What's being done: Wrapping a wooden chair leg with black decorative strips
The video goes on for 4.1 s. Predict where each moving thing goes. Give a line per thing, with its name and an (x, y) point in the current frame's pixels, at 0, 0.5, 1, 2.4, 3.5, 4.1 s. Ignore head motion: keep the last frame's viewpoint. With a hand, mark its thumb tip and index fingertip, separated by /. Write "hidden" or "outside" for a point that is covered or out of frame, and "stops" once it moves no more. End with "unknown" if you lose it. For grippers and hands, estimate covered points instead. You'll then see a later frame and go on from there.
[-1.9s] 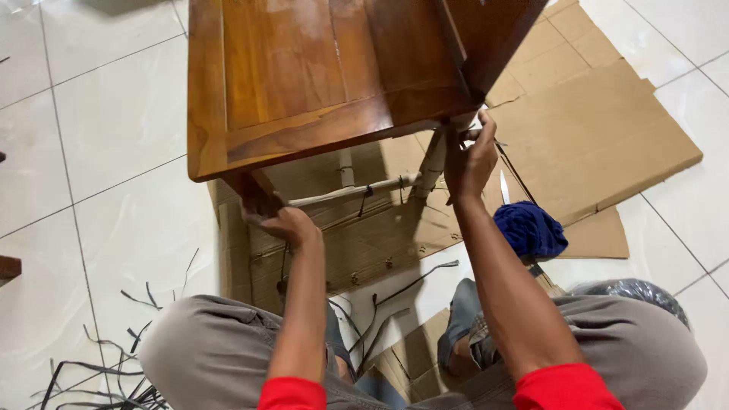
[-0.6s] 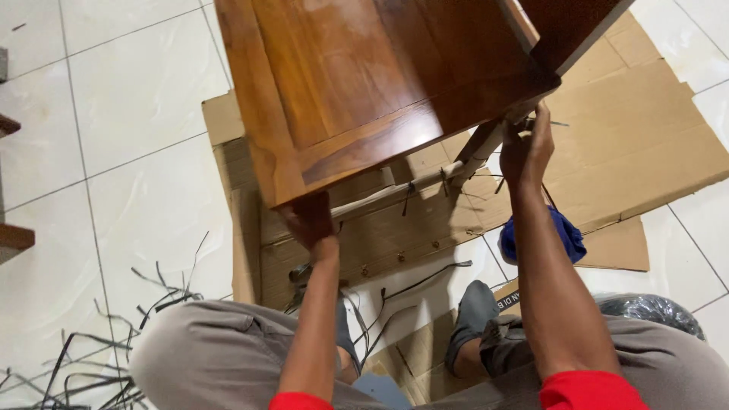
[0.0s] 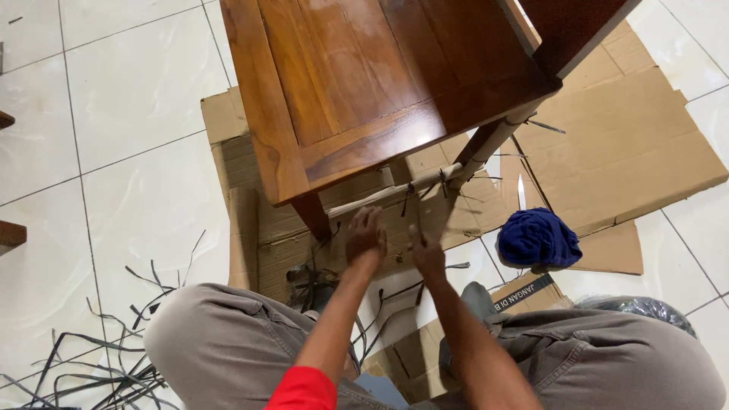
short black strip: (420, 285) (379, 236) (375, 254) (367, 214) (374, 216) (375, 228)
left hand: (383, 231)/(381, 209) (364, 217)/(366, 205) (331, 214)/(336, 220) (365, 212)/(346, 207) (377, 218)/(363, 221) (339, 220)/(348, 209)
right hand: (410, 229)/(409, 244) (385, 239)/(381, 250) (376, 228)/(374, 225) (370, 215)/(372, 222) (391, 200)/(389, 208) (384, 231)/(376, 225)

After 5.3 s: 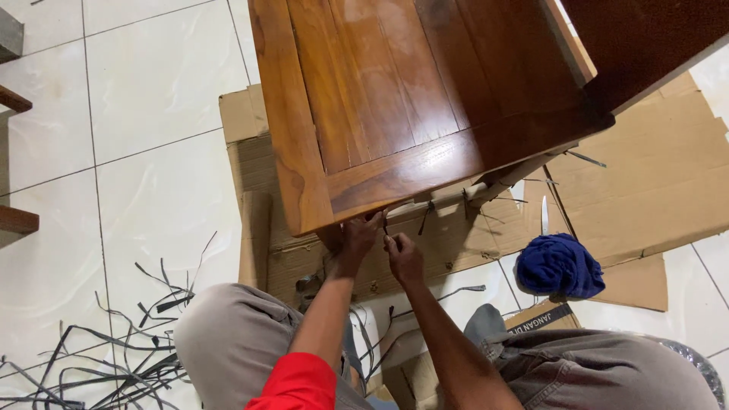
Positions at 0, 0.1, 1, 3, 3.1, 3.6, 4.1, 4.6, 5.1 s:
left hand: (376, 223)/(381, 216) (372, 222)/(384, 212) (395, 218)/(383, 224) (359, 230)/(369, 216) (378, 227)/(378, 218) (362, 223)/(360, 219) (367, 227)/(367, 235) (349, 222)/(350, 222) (352, 221)/(354, 217)
right hand: (388, 239)/(387, 246) (389, 240)/(389, 247) (385, 228)/(385, 231) (395, 225)/(391, 228) (395, 225)/(391, 228) (390, 224)/(390, 224) (391, 236)/(391, 238) (392, 234)/(391, 237) (391, 230)/(391, 230)

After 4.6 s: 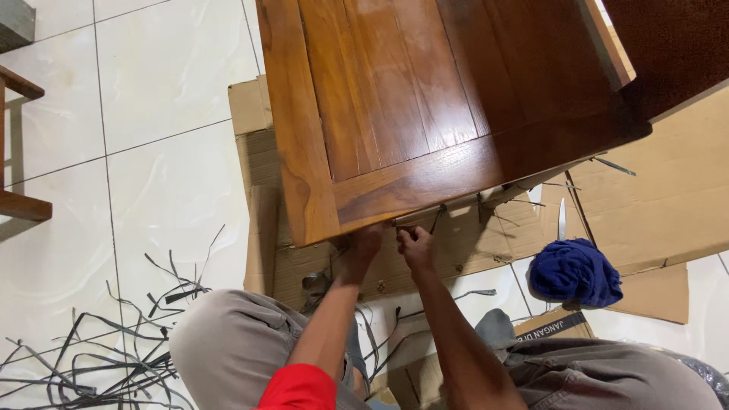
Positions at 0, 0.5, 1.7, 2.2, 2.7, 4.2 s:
left hand: (357, 219)/(358, 219) (360, 217)/(362, 213) (375, 228)/(379, 221) (387, 223)/(379, 221) (384, 230)/(372, 228) (391, 229)/(378, 229)

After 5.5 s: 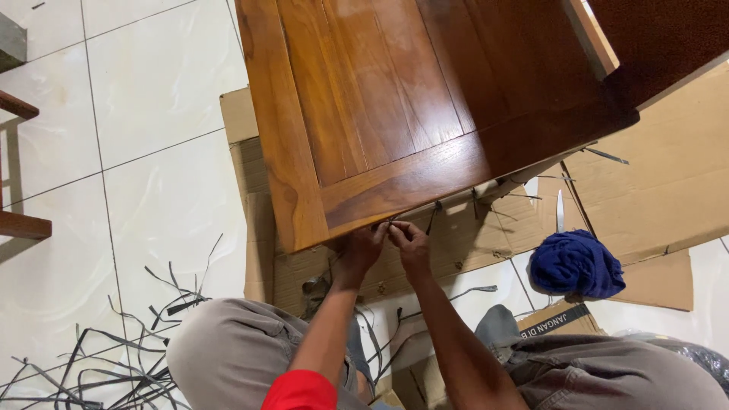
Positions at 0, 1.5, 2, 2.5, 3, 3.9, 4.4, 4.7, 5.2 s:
wooden chair: (419, 98) (419, 98) (419, 98) (419, 98) (402, 63) (417, 15) (417, 37) (411, 43) (408, 58)
short black strip: (390, 224) (387, 225) (389, 227) (414, 211) (445, 192) stops
left hand: (391, 226)/(372, 236) (385, 220)/(368, 227) (381, 216)/(381, 216) (411, 225)/(420, 210) (297, 132)/(249, 106) (337, 89)/(333, 88) (374, 121)/(365, 118) (383, 139)/(370, 133) (362, 188)/(360, 178)
right hand: (391, 227)/(390, 224) (390, 232)/(390, 230) (393, 242)/(393, 243) (482, 170)/(502, 158) (435, 159)/(488, 153) (473, 68)/(505, 56) (501, 79)/(527, 56) (505, 86)/(531, 60) (517, 117)/(496, 119)

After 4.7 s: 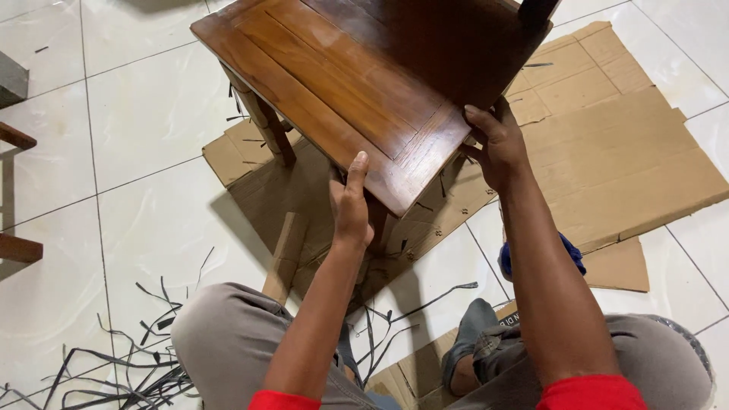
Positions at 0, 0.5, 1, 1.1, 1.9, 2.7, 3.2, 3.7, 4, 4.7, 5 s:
folded cardboard sleeve: (286, 256) (286, 256) (286, 256) (286, 256) (286, 256) (286, 256) (286, 256) (286, 256) (286, 256) (286, 256) (227, 278)
long black strip: (428, 304) (428, 304) (428, 304) (428, 304) (408, 279) (433, 282) (433, 286) (428, 312) (415, 317) (348, 266) (348, 271)
left hand: (369, 149)/(358, 149) (352, 200)/(350, 193) (365, 262)/(357, 250) (365, 270)/(355, 247) (403, 301)/(399, 302) (410, 299)/(408, 308) (375, 260)/(376, 274) (400, 290)/(401, 287) (389, 281)/(391, 282) (295, 289)/(293, 284) (277, 297)/(254, 280)
right hand: (465, 107)/(486, 90) (478, 133)/(464, 138) (406, 265)/(413, 262) (400, 274)/(407, 272) (423, 269)/(423, 269) (476, 229)/(460, 229) (500, 253)/(491, 256) (448, 261)/(477, 243) (419, 264)/(435, 251) (324, 294)/(328, 289) (337, 296)/(337, 291)

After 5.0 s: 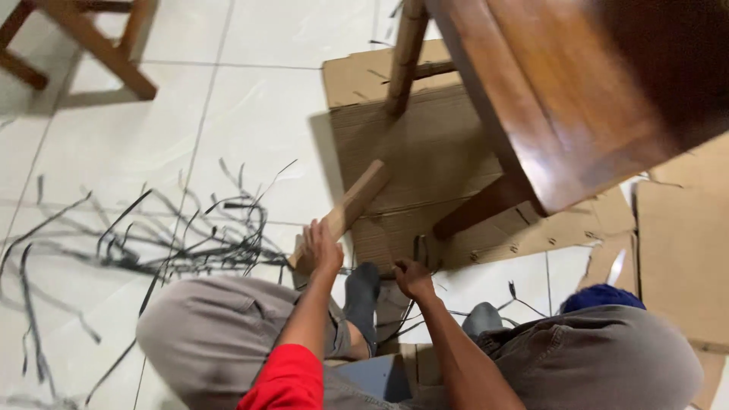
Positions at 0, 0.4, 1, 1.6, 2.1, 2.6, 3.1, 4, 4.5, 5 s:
folded cardboard sleeve: (342, 214) (347, 216) (440, 209) (460, 222) (461, 221) (466, 216) (463, 215) (469, 218) stops
long black strip: (418, 251) (421, 266) (445, 305) (445, 305) (445, 305) (448, 321) (446, 293) (450, 298) (450, 300) (426, 274)
left hand: (339, 245)/(325, 220) (344, 247)/(331, 233) (438, 241)/(426, 221) (464, 248)/(457, 205) (454, 239)/(462, 213) (430, 309)/(436, 282) (434, 259)/(430, 241) (453, 234)/(452, 211) (445, 226)/(447, 210) (408, 224)/(406, 215)
right hand: (395, 268)/(395, 263) (424, 277)/(422, 273) (464, 245)/(467, 228) (482, 243)/(508, 226) (484, 246)/(512, 226) (482, 227)/(502, 224) (483, 250)/(503, 227) (473, 252)/(487, 230) (468, 241)/(499, 222) (412, 281)/(419, 293)

